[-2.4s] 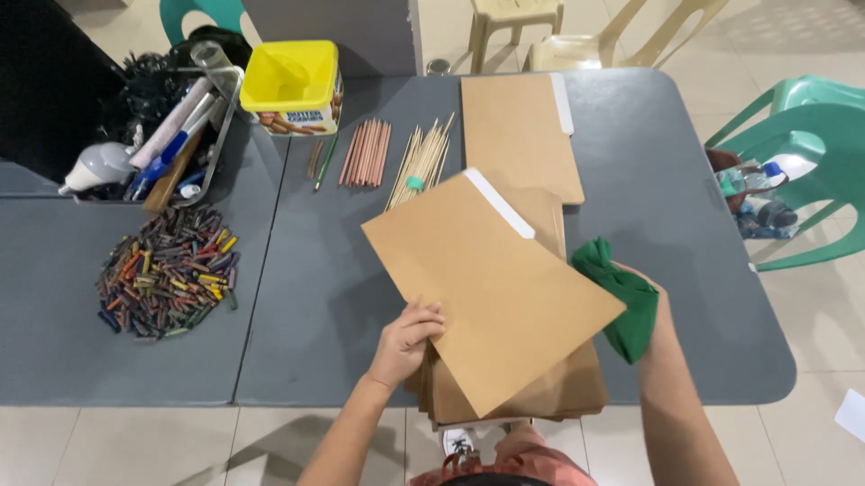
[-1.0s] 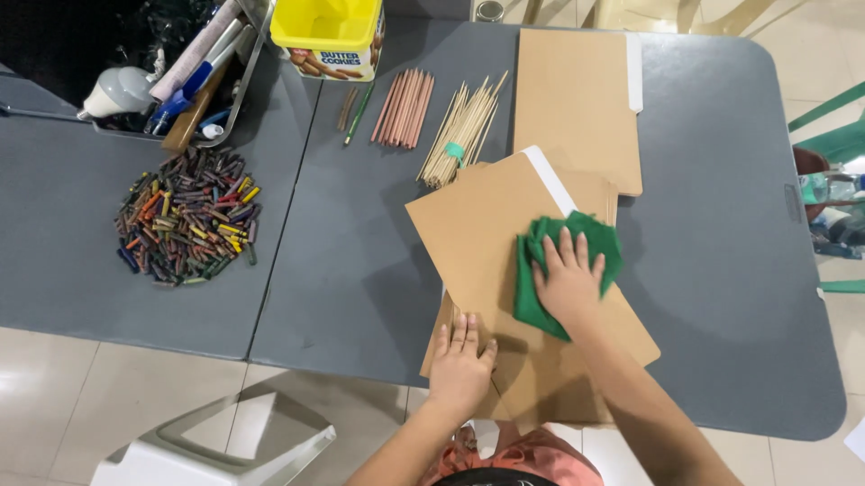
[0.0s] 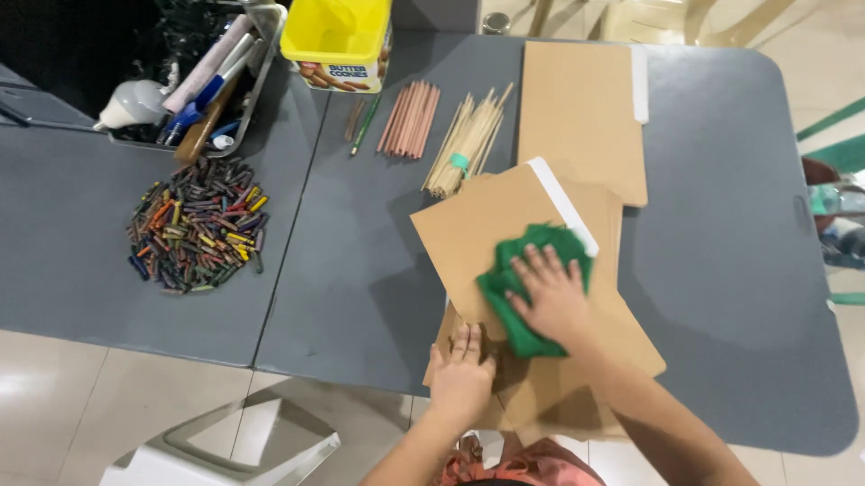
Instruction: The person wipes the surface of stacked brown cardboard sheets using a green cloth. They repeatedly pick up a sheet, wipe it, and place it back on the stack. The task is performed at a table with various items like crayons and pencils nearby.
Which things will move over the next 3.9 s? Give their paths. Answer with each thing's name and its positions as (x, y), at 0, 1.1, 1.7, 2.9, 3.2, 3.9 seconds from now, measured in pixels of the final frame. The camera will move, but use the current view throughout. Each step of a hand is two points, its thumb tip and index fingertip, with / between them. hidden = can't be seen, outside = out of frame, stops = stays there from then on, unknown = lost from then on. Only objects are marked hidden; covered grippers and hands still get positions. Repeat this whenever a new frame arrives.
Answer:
green cloth: (535, 288) (550, 369) (528, 332) stops
brown cardboard folder with white tab: (535, 290) (485, 293) (492, 131) (594, 124) stops
left hand: (486, 376)/(484, 369) (429, 289)/(417, 273) (390, 201)/(372, 180) (534, 154)/(513, 146) (533, 158)/(509, 146) (533, 164)/(509, 145)
right hand: (508, 301)/(512, 263) (528, 373)/(541, 339) (564, 227)/(578, 198) (633, 172)/(640, 164) stops

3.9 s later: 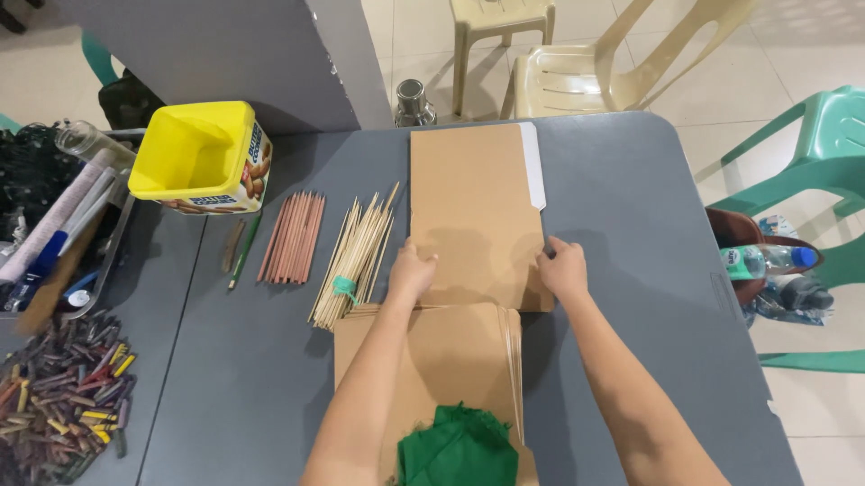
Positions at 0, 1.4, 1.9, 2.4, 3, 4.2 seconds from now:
green cloth: (457, 450) (448, 335) (445, 430) outside (527, 473) outside
brown cardboard folder with white tab: (478, 217) (446, 242) stops
brown cardboard folder with white tab: (430, 394) (447, 429) (441, 410) (440, 405) (441, 408) (545, 400)
left hand: (434, 256)/(408, 236) outside/(334, 461) outside/(322, 455) (357, 483)/(347, 449) (361, 416)/(351, 390) (370, 453)/(380, 452)
right hand: (539, 252)/(552, 236) (405, 359)/(436, 313) (410, 472)/(434, 413) outside outside/(537, 453) outside

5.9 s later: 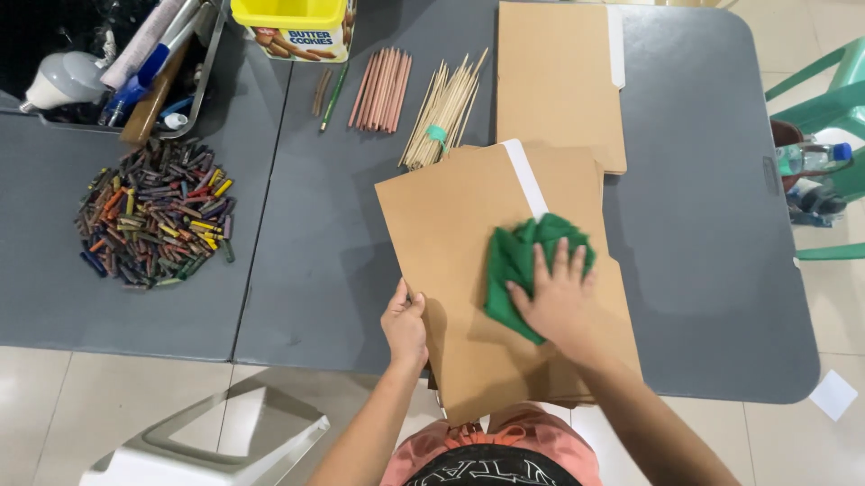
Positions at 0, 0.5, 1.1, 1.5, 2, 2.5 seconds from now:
green cloth: (535, 274) (515, 221) (487, 177) (460, 339) (538, 317) (538, 317)
brown cardboard folder with white tab: (489, 277) (494, 285) (485, 288) (492, 278) (435, 149) (484, 170)
left hand: (421, 294)/(412, 273) (420, 297)/(408, 278) (416, 298)/(409, 279) (411, 296)/(408, 275) (354, 236)/(341, 212) (395, 250)/(379, 223)
right hand: (514, 286)/(545, 245) (484, 236)/(512, 194) (462, 188)/(487, 149) (450, 360)/(447, 309) (540, 254)/(565, 210) (559, 223)/(557, 215)

